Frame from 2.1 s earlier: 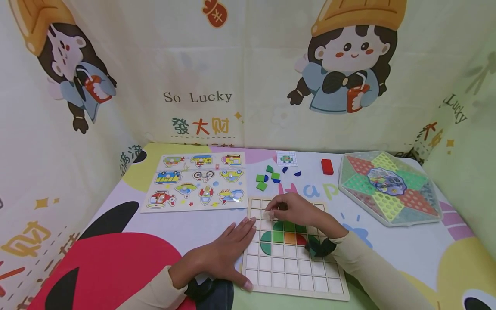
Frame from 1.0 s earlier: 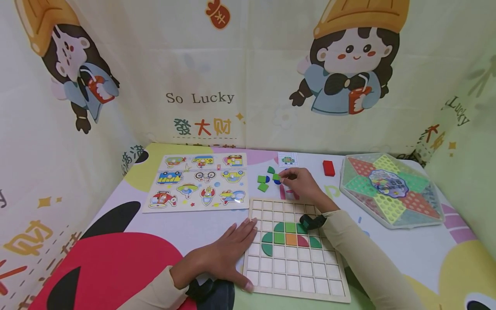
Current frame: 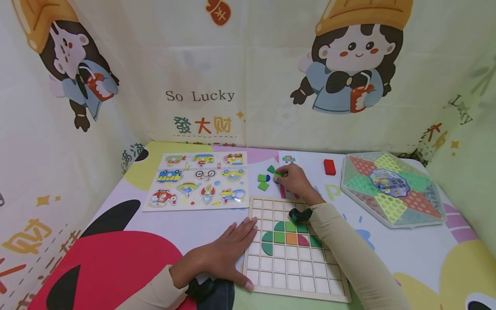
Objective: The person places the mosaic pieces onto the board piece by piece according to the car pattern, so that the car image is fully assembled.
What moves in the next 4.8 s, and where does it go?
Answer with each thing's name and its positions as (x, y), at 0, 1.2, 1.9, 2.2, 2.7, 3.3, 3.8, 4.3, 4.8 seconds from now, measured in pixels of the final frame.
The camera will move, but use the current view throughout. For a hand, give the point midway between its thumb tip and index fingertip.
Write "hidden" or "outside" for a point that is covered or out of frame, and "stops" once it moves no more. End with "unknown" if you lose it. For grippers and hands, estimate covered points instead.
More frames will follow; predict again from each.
light green square tile: (277, 176) (279, 184) (277, 211) (277, 227) (280, 243) (280, 248) stops
right hand: (275, 176) (280, 185) (276, 211) (277, 227) (280, 245) (277, 248) (278, 251) (273, 227) (268, 206)

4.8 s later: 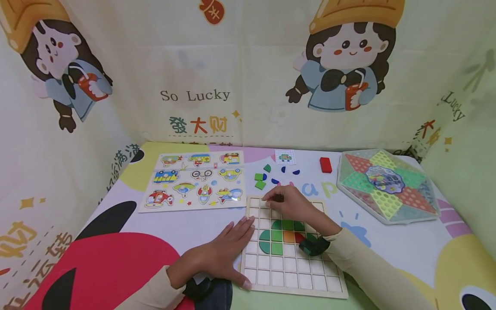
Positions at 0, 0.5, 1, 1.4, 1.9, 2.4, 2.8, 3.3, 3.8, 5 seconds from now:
light green square tile: (260, 184) (260, 184) (259, 185) (259, 184) (259, 184) (260, 186) (263, 187) (268, 194) (268, 206) (285, 237)
right hand: (265, 204) (261, 193) (260, 186) (258, 184) (257, 186) (259, 188) (263, 187) (268, 192) (266, 204) (283, 235)

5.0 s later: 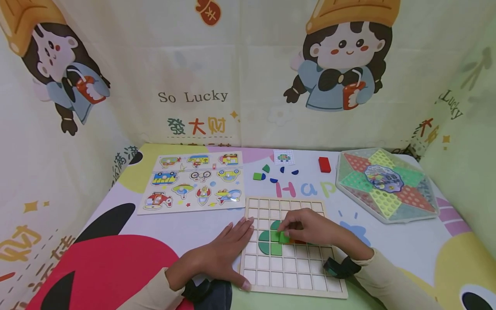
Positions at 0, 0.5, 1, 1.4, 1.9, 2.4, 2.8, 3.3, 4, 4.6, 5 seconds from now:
light green square tile: (284, 238) (288, 247) stops
right hand: (281, 236) (285, 246) (285, 247) (282, 238) (272, 221) (265, 200) (259, 188) (256, 178) stops

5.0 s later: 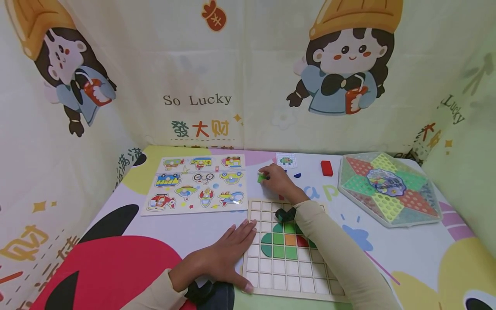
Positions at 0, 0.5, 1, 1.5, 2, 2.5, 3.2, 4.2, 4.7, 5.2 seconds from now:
light green square tile: (261, 178) (263, 177) (261, 179) (268, 176) (277, 186) (285, 201) (296, 226) (304, 253) stops
right hand: (260, 179) (261, 177) (260, 178) (267, 174) (278, 186) (285, 202) (298, 228) (303, 253) stops

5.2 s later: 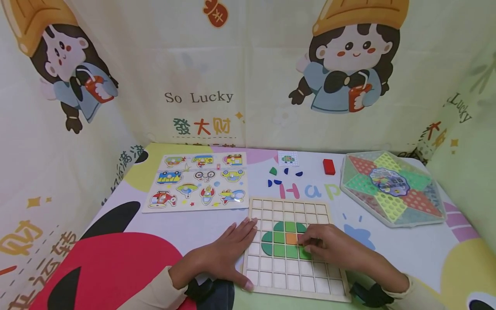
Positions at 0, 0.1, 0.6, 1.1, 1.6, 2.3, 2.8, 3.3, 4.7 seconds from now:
right hand: (302, 250) (301, 250) (298, 230) (292, 210) (285, 191) (277, 174) (272, 168) (271, 171) (278, 176)

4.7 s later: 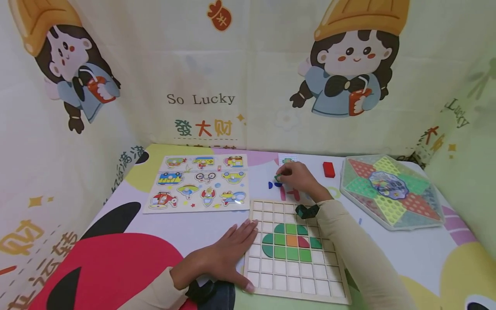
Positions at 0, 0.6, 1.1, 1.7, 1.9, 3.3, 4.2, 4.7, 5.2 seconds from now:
dark green quarter-circle tile: (278, 178) (289, 177) (296, 186) (297, 200) (300, 209) (317, 255) stops
right hand: (278, 177) (288, 179) (297, 187) (298, 200) (300, 211) (317, 257) (315, 246) (314, 218) (307, 197)

